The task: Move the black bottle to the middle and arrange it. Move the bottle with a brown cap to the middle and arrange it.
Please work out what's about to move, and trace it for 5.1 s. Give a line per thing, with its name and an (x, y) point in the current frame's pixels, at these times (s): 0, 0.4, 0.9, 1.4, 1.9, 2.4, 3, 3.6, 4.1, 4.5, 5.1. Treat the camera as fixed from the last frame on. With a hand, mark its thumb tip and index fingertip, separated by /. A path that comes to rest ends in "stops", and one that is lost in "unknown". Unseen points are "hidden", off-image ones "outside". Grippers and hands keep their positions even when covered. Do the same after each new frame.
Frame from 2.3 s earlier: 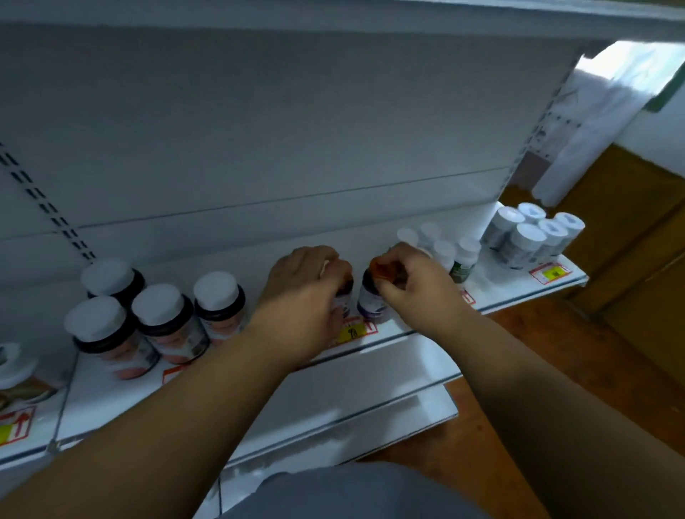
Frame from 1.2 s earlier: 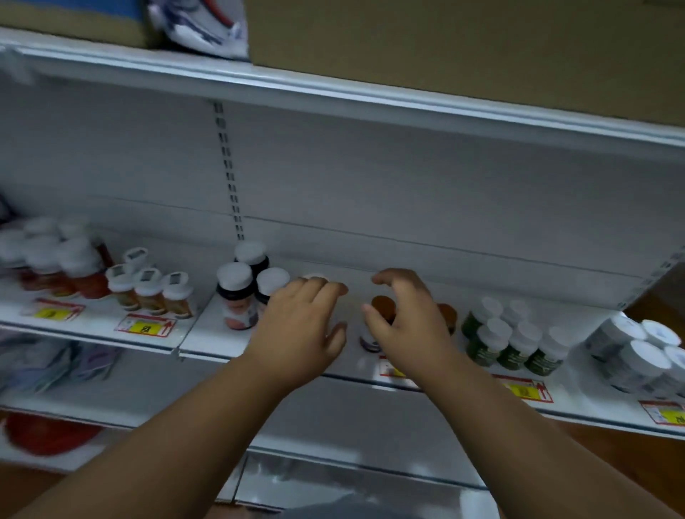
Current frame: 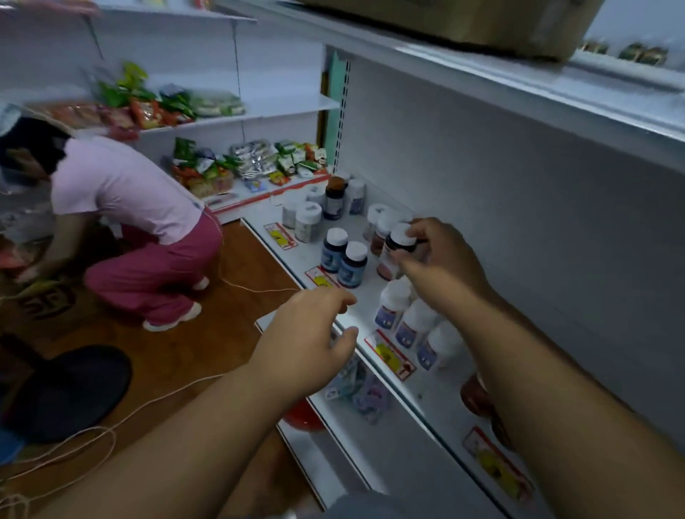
black bottle with white cap and pink label: (396, 251) (387, 240) (398, 219) (521, 383) outside hidden outside outside stops
left hand: (358, 324)/(358, 291) (333, 242)/(342, 225) (358, 226)/(367, 203) (485, 421)/(507, 384) unknown
right hand: (395, 250)/(404, 236) (393, 241)/(395, 233) (405, 211)/(428, 197) (549, 366)/(592, 359) unknown

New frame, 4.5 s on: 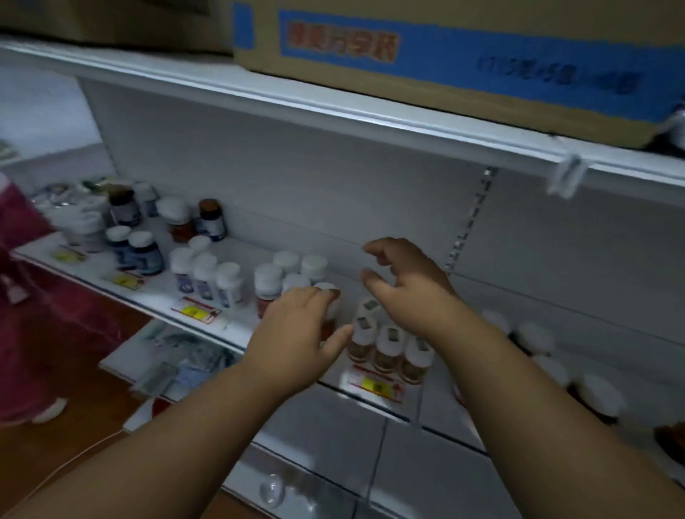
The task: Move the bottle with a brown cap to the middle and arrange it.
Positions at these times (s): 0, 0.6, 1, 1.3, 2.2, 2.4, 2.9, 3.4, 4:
purple bottle with brown cap: (211, 219) (211, 219) (203, 225) (210, 222) (166, 355) outside outside outside outside
left hand: (350, 326)/(334, 294) (117, 261)/(112, 239) (120, 221)/(123, 215) (102, 215)/(115, 207) (80, 388)/(160, 358) outside outside outside outside
right hand: (361, 269)/(361, 244) (149, 213)/(155, 203) (187, 217)/(196, 213) (197, 208)/(209, 204) (156, 337)/(183, 308) outside outside outside outside

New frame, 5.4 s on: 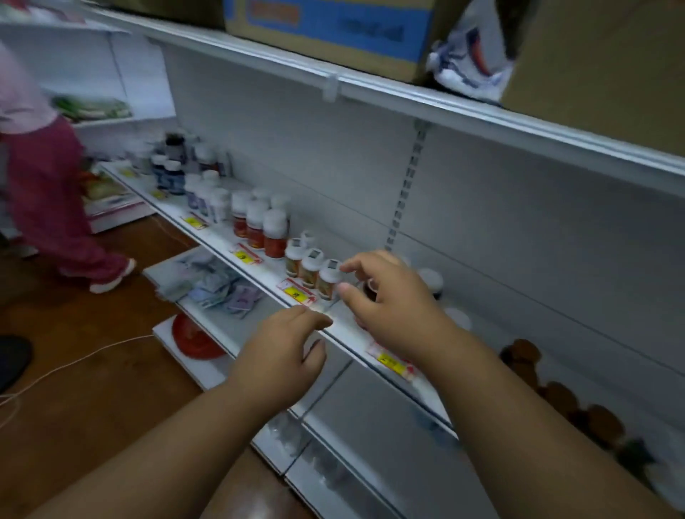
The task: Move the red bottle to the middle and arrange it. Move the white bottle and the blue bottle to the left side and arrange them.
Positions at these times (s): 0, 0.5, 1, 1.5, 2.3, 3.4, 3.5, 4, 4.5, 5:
red bottle with white cap: (209, 161) (209, 161) (209, 161) (209, 161) (169, 127) (291, 202) (288, 207) hidden hidden hidden
left hand: (322, 339)/(330, 320) (130, 253)/(139, 241) (71, 177)/(78, 169) (117, 150)/(124, 144) (131, 122)/(138, 113) (249, 220)/(282, 190) (250, 220)/(279, 193) (249, 224)/(285, 193) (249, 216)/(280, 182) (190, 152)/(201, 141)
right hand: (339, 285)/(337, 271) (126, 214)/(128, 203) (67, 145)/(67, 143) (158, 126)/(157, 123) (143, 92)/(151, 91) (282, 202)/(298, 193) (282, 206)/(298, 200) (287, 206)/(291, 212) (284, 195)/(289, 205) (209, 139)/(219, 140)

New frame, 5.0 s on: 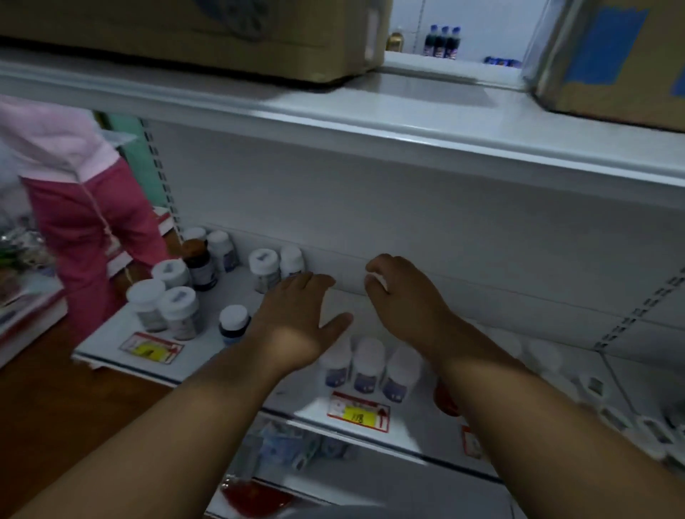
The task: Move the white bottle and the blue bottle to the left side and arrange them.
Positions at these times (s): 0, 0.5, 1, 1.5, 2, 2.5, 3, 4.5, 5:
white bottle with sticker on lid: (264, 270) (256, 273) (249, 261) (246, 289) (196, 272) (203, 266) (195, 285) stops
small white bottle with blue label: (292, 261) (292, 261) (292, 261) (292, 261) (292, 261) (292, 261) (292, 261) (338, 276) (370, 317)
left hand: (350, 312)/(332, 274) (205, 289)/(207, 259) (196, 279)/(198, 247) (224, 316)/(216, 275) (146, 303)/(141, 265) (168, 311)/(174, 257) (162, 316)/(177, 260) (263, 312)/(278, 280) (365, 377)/(351, 295)
right hand: (368, 273)/(367, 265) (246, 271)/(248, 252) (243, 262)/(243, 239) (242, 271)/(239, 247) (179, 258)/(185, 242) (186, 260)/(193, 249) (177, 271)/(185, 274) (336, 257)/(351, 247) (360, 318)/(372, 304)

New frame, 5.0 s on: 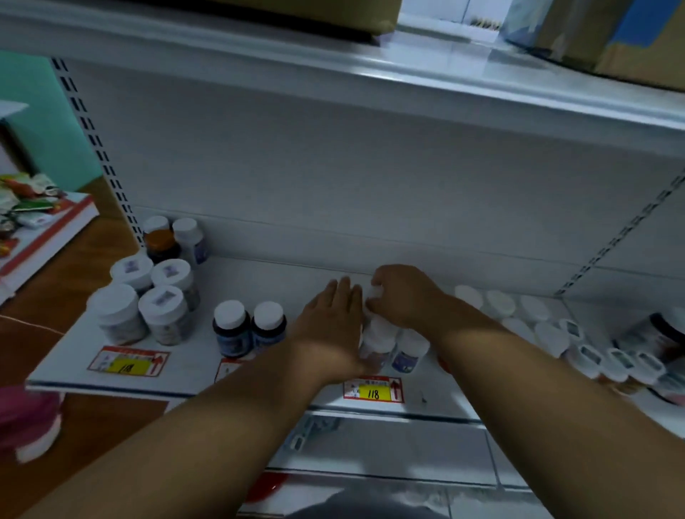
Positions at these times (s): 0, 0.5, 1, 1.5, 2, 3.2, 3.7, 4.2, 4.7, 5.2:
purple bottle with brown cap: (163, 246) (163, 246) (163, 246) (145, 219) (309, 260) outside outside outside outside outside
left hand: (386, 355)/(358, 275) (384, 347)/(353, 270) (165, 274)/(153, 232) (117, 242)/(105, 195) (279, 277)/(301, 294) outside outside outside outside outside
right hand: (369, 297)/(376, 282) (360, 286)/(373, 278) (182, 237)/(191, 226) (153, 188)/(164, 182) (327, 236)/(326, 214) outside outside outside outside outside

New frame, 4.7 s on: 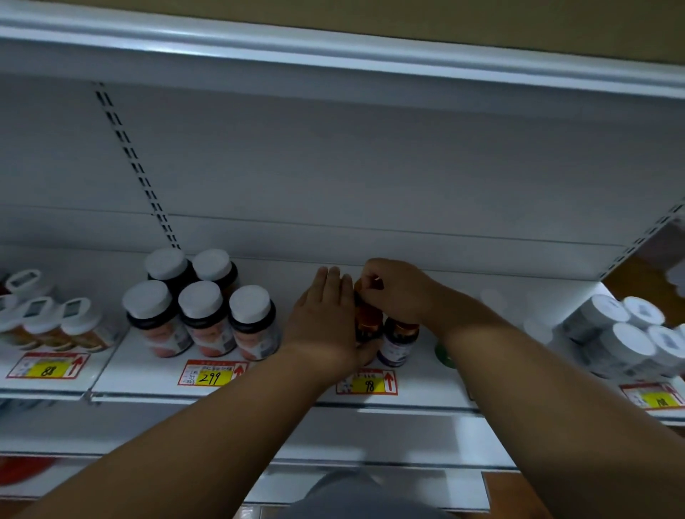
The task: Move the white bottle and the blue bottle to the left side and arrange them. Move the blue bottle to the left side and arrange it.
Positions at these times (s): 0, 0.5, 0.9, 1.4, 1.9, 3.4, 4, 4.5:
left hand: (380, 332)/(347, 268) (378, 335)/(341, 286) (292, 431)/(248, 388) outside outside outside outside outside
right hand: (361, 290)/(368, 292) (371, 271)/(370, 276) (293, 356)/(297, 358) outside outside outside outside outside

